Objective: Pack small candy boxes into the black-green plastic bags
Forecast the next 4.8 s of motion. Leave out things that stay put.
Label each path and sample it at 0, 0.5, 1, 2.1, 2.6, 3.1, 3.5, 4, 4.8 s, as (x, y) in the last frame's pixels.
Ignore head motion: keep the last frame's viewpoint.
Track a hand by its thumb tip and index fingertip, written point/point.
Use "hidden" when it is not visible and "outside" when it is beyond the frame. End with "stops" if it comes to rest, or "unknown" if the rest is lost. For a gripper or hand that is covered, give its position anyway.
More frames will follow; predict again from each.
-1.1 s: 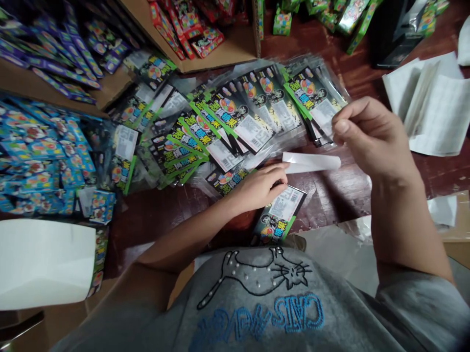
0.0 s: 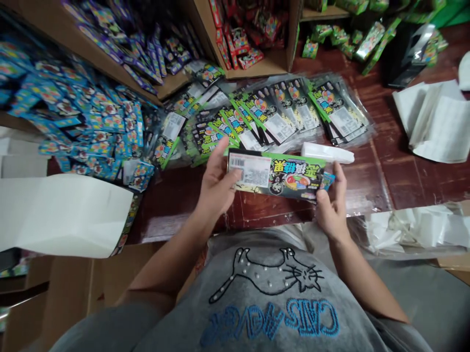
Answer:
black-green plastic bag: (279, 177) (270, 196) (270, 200) (277, 206) (270, 212) (266, 218) (264, 222) stops
left hand: (240, 166)/(231, 141) (263, 210)/(257, 196) (270, 206)/(265, 186) (271, 220)/(269, 201) (258, 211)/(258, 186) (245, 193)/(244, 186) (255, 201)/(253, 199) (255, 196)/(258, 198) (256, 212)/(258, 205)
right hand: (321, 189)/(343, 159) (285, 169)/(298, 134) (264, 180)/(260, 139) (275, 186)/(264, 158) (280, 201)/(297, 167) (270, 205)/(295, 167) (267, 204)/(278, 170) (278, 205)/(284, 168) (263, 207)/(263, 201)

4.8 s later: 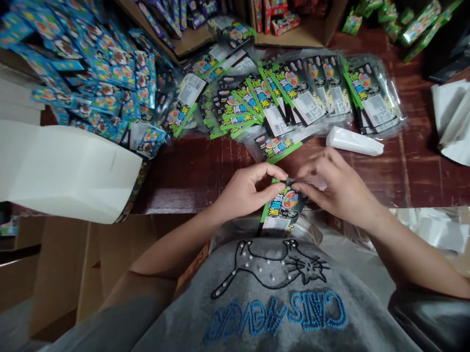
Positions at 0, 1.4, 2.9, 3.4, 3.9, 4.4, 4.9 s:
black-green plastic bag: (283, 206) (192, 171) stops
white sheet of oval stickers: hidden (462, 125) hidden outside (432, 317) (316, 235) (289, 220)
left hand: (283, 190)/(284, 184) (277, 156)/(279, 152) outside outside (417, 255)/(376, 225) (311, 209)/(295, 170) (282, 210)/(273, 156)
right hand: (293, 185)/(293, 179) (429, 147)/(424, 145) outside outside unknown

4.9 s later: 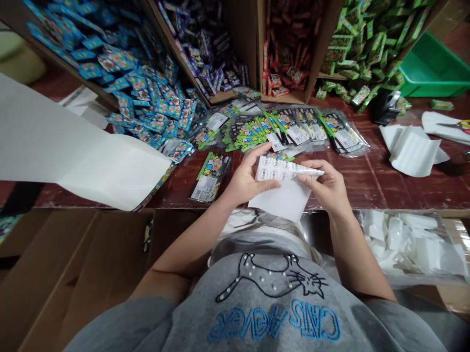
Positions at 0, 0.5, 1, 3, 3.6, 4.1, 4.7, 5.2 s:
black-green plastic bag: (210, 129) (210, 129) (210, 129) (213, 133) (209, 138) (244, 155) (258, 179) (255, 170)
white sheet of oval stickers: (285, 186) (284, 186) (278, 183) (312, 180) stops
left hand: (280, 183)/(274, 150) (281, 178)/(279, 163) (272, 163)/(267, 161) (219, 137)/(204, 116) (203, 125)/(204, 120) (235, 158)/(244, 159) (252, 204)/(250, 206) (252, 189)/(248, 194)
right hand: (297, 178)/(300, 168) (292, 173)/(294, 167) (293, 169)/(295, 168) (307, 193)/(297, 168) (209, 179)/(202, 161) (240, 136)/(232, 131) (253, 171)/(244, 158) (256, 155)/(251, 145)

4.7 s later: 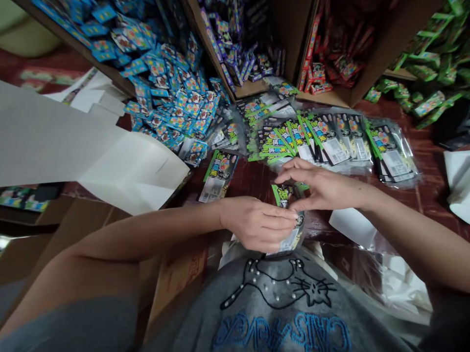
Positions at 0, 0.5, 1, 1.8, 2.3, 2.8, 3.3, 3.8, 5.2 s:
black-green plastic bag: (289, 215) (284, 198) (281, 189) (269, 172) (268, 183) stops
blue candy box: hidden hidden hidden hidden hidden (250, 149) (305, 171) (298, 190) hidden
purple candy box: hidden hidden hidden hidden hidden hidden (324, 164) hidden (319, 199)
purple candy box: hidden hidden hidden hidden hidden hidden (327, 157) (324, 173) (324, 173)
left hand: (279, 247)/(276, 246) (280, 224)/(275, 229) (271, 207)/(276, 208) (272, 174)/(264, 168) (202, 151)/(199, 138) (229, 151)/(258, 145) (299, 194)/(309, 176) (295, 196)/(311, 176) (316, 202)/(345, 172)
right hand: (289, 212)/(277, 187) (292, 188)/(287, 173) (298, 191)/(302, 192) (282, 169)/(281, 175) (277, 92)/(279, 81) (271, 53)/(271, 55) (326, 173)/(319, 156) (332, 71)/(341, 42) (339, 216)/(348, 187)

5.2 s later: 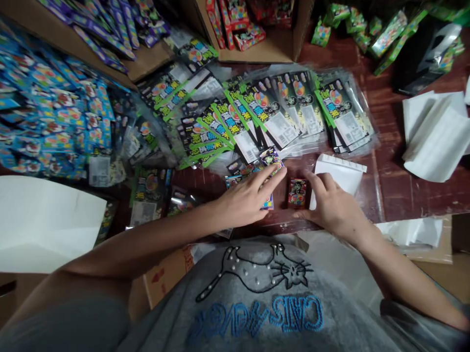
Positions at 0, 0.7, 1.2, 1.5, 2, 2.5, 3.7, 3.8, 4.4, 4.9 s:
black-green plastic bag: (192, 209) (192, 209) (205, 217) (209, 225) (192, 239) (190, 234) (209, 227) (210, 228) (214, 222) (218, 226)
blue candy box: hidden hidden (237, 192) (237, 192) (238, 198) (231, 214) (240, 219) hidden hidden hidden
purple candy box: (267, 198) (262, 198) (262, 198) (262, 198) hidden hidden (253, 216) (252, 214) hidden hidden
red candy box: (297, 193) (297, 193) (297, 193) (297, 193) (297, 193) (297, 193) (259, 226) (256, 224) (247, 216) (241, 228)
green candy box: hidden hidden (322, 153) (301, 198) (289, 201) stops
left hand: (267, 201)/(287, 165) (259, 213)/(267, 183) (213, 236)/(230, 207) (208, 235)/(228, 215) (209, 243)/(201, 215) (211, 238)/(203, 207) (221, 237)/(220, 203) (223, 235)/(222, 203) (228, 231)/(227, 200) (230, 233)/(230, 201)
right hand: (295, 208)/(301, 173) (355, 50)/(387, 17) (320, 168)/(317, 133) (297, 212)/(302, 186) (243, 215)/(229, 186) (238, 232)/(223, 206) (263, 232)/(248, 208) (259, 229)/(245, 205) (262, 227)/(249, 197) (255, 236)/(244, 203)

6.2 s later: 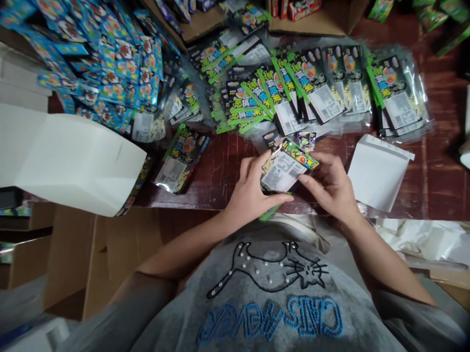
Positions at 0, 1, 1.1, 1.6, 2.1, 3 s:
black-green plastic bag: (283, 174) (288, 196) (291, 195) (317, 195) (324, 206) (317, 201)
left hand: (285, 193)/(271, 150) (292, 165)/(288, 166) (297, 164)/(291, 165) (331, 168)/(323, 169) (351, 188)/(352, 189) (329, 181)/(332, 177)
right hand: (301, 182)/(308, 150) (308, 175)/(306, 174) (310, 169)/(309, 170) (348, 183)/(338, 182) (380, 133)/(368, 126) (337, 184)/(336, 148)

